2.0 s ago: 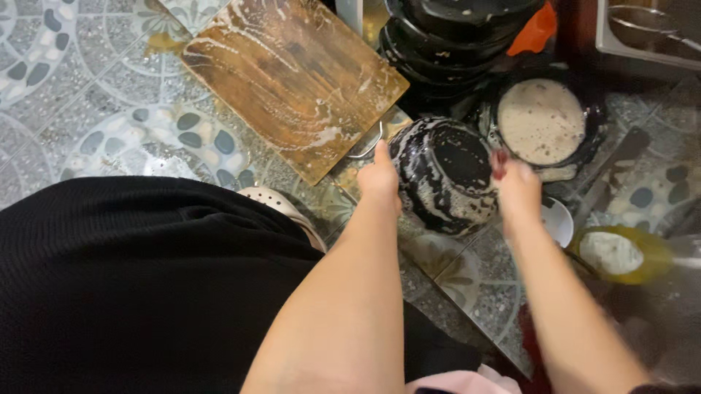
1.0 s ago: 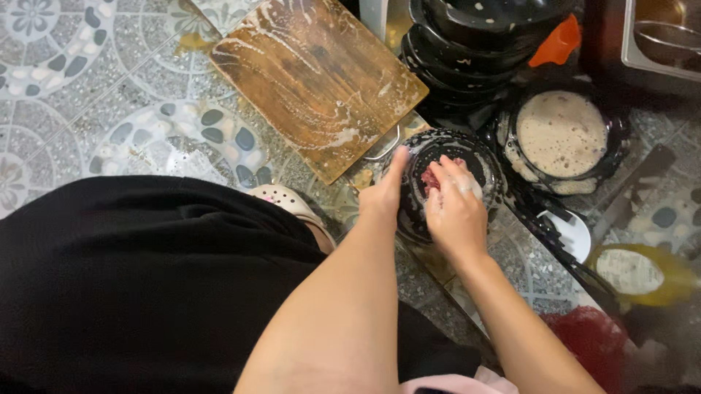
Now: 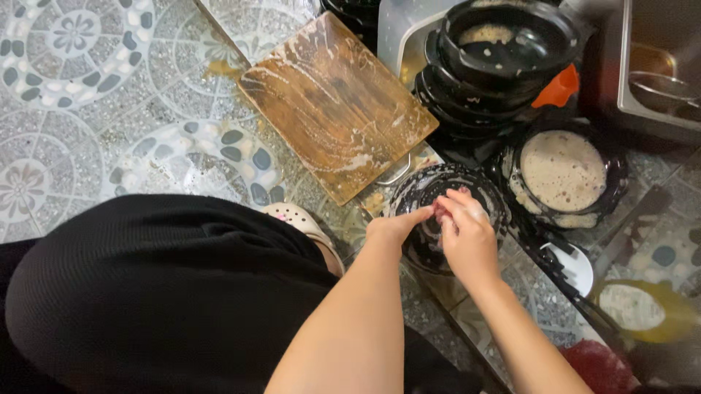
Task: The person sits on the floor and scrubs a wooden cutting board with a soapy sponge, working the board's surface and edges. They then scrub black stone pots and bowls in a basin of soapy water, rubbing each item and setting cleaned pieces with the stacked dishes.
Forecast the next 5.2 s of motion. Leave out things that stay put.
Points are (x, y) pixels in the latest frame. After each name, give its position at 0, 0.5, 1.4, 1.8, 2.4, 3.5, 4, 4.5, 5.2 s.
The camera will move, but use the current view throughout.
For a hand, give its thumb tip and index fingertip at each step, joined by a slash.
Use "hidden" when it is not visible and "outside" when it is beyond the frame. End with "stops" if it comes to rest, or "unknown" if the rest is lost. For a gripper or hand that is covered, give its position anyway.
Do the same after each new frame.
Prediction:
black stone pot: (447, 217) (445, 214) (454, 215) (465, 217) (453, 214) (456, 215) (447, 218) (458, 214) (457, 211)
red scrubbing sponge: (447, 206) (466, 204) (498, 185) hidden hidden hidden hidden (491, 217) (471, 212)
left hand: (431, 211)/(391, 230) (428, 212)/(380, 226) (434, 216)/(405, 199) (429, 207)/(405, 193) (443, 215)/(401, 200) (424, 213)/(405, 197) (437, 210)/(399, 201) (439, 209)/(399, 200) (425, 215)/(398, 191)
right hand: (446, 216)/(443, 199) (467, 208)/(472, 191) (495, 196)/(497, 178) (418, 184)/(414, 179) (461, 159)/(465, 166) (423, 186)/(413, 171) (447, 156)/(445, 160) (504, 207)/(516, 186) (446, 245)/(452, 212)

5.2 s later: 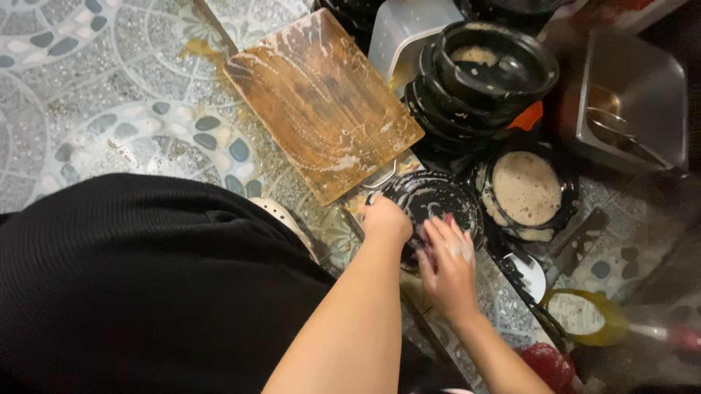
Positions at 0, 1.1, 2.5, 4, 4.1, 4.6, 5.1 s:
red scrubbing sponge: (445, 224) (457, 228) (451, 235) (465, 202) (475, 215) (434, 210) (452, 221)
left hand: (400, 224)/(374, 198) (407, 229)/(380, 201) (398, 226)/(377, 201) (418, 240)/(375, 195) (418, 240)/(375, 196) (418, 222)/(376, 196) (411, 240)/(391, 198)
right hand: (419, 253)/(428, 223) (447, 226)/(476, 206) (459, 227)/(471, 210) (471, 182)/(461, 184) (483, 199)/(475, 201) (424, 217)/(447, 191) (384, 185)/(390, 191)

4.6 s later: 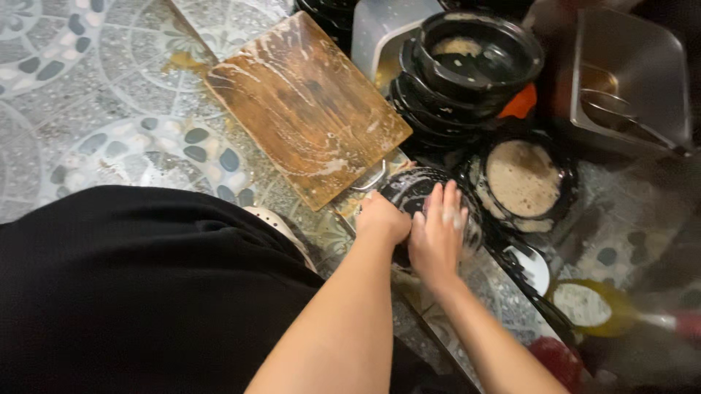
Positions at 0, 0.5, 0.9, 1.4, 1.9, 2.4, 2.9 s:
black stone pot: (425, 218) (428, 216) (419, 218) (427, 221) (428, 228) (430, 226) (440, 215)
red scrubbing sponge: (428, 206) (447, 216) (462, 224) (478, 233) (481, 239) (484, 224) (486, 203)
left hand: (413, 219)/(370, 195) (407, 238)/(385, 196) (406, 237)/(367, 198) (396, 196)/(367, 203) (381, 185)/(352, 205) (384, 188)/(366, 207) (398, 183)/(394, 197)
right hand: (418, 214)/(440, 186) (376, 184)/(383, 190) (420, 171)/(425, 163) (481, 220)/(476, 232) (482, 222)/(475, 231) (474, 209)/(471, 225) (475, 193)/(478, 192)

